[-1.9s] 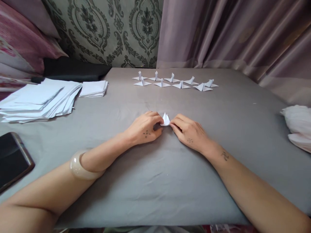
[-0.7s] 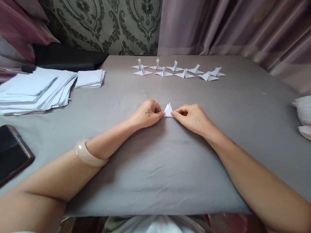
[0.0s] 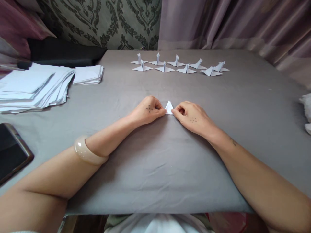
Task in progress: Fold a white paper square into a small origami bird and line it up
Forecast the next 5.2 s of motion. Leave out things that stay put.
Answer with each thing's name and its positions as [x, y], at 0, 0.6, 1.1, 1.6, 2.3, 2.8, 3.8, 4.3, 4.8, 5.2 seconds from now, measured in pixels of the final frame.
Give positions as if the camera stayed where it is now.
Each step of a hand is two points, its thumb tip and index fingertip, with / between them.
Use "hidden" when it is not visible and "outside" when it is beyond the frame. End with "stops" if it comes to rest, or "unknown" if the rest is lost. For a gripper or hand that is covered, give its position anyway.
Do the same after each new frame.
left hand: [166, 111]/[159, 116] [164, 111]/[162, 112] [161, 119]/[163, 119] [157, 118]/[161, 122] [157, 112]/[164, 110] [166, 117]/[170, 114] [166, 110]/[168, 111] [167, 111]/[169, 106] [155, 109]/[162, 103] [160, 109]/[166, 100]
right hand: [174, 110]/[176, 116] [174, 112]/[176, 114] [177, 117]/[169, 116] [180, 119]/[172, 120] [184, 116]/[171, 111] [177, 122]/[168, 121] [173, 110]/[171, 115] [172, 110]/[168, 108] [184, 113]/[178, 104] [185, 110]/[181, 105]

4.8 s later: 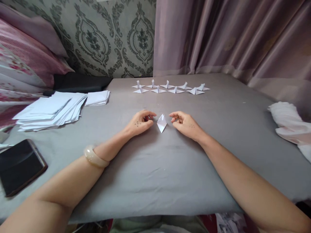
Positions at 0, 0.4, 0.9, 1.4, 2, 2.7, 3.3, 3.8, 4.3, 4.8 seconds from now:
left hand: [151, 122]/[157, 117] [154, 121]/[159, 114] [167, 121]/[164, 120] [165, 120]/[164, 121] stops
right hand: [174, 124]/[169, 117] [174, 122]/[171, 118] [171, 122]/[170, 120] [169, 121]/[166, 120] [163, 115]/[165, 120] [164, 118]/[166, 122] [163, 119]/[167, 121] [166, 120]/[170, 120] [166, 120]/[171, 120] [169, 120]/[167, 121]

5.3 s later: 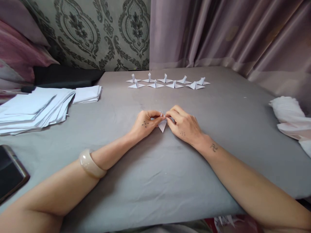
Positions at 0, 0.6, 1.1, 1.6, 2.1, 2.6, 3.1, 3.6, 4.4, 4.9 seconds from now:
white origami paper bird: [163, 122] [163, 122] [163, 122] [163, 122] [159, 116] [160, 116] [158, 120] [157, 122] stops
left hand: [166, 118]/[164, 120] [166, 117]/[165, 120] [167, 118]/[165, 121] [165, 120]/[163, 118] [161, 118]/[153, 121] [159, 125]/[163, 126] [154, 120]/[153, 113] [156, 120]/[156, 117] [157, 120]/[158, 120] [155, 120]/[159, 120]
right hand: [168, 118]/[166, 118] [170, 120]/[167, 118] [168, 118]/[167, 120] [168, 116]/[167, 119] [170, 116]/[167, 115] [166, 121]/[164, 116] [163, 118]/[161, 121] [160, 120]/[159, 117] [163, 120]/[160, 119] [155, 113]/[161, 122]

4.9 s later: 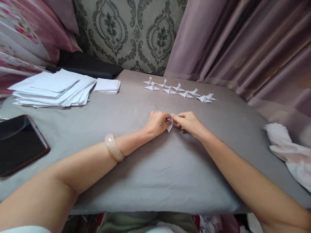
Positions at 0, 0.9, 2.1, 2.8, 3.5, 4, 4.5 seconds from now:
right hand: [171, 115]/[175, 124] [173, 122]/[177, 123] [175, 124]/[179, 124] [174, 121]/[173, 122] stops

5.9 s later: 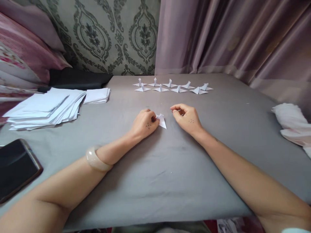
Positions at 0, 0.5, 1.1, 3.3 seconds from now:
white origami paper bird: [162, 121] [160, 117] [157, 119] [123, 88]
left hand: [159, 120]/[156, 123] [149, 115]/[154, 112] [150, 119]/[155, 118] [111, 97]/[111, 95]
right hand: [174, 112]/[170, 110] [169, 118]/[165, 118] [160, 121]/[162, 124] [121, 90]/[126, 92]

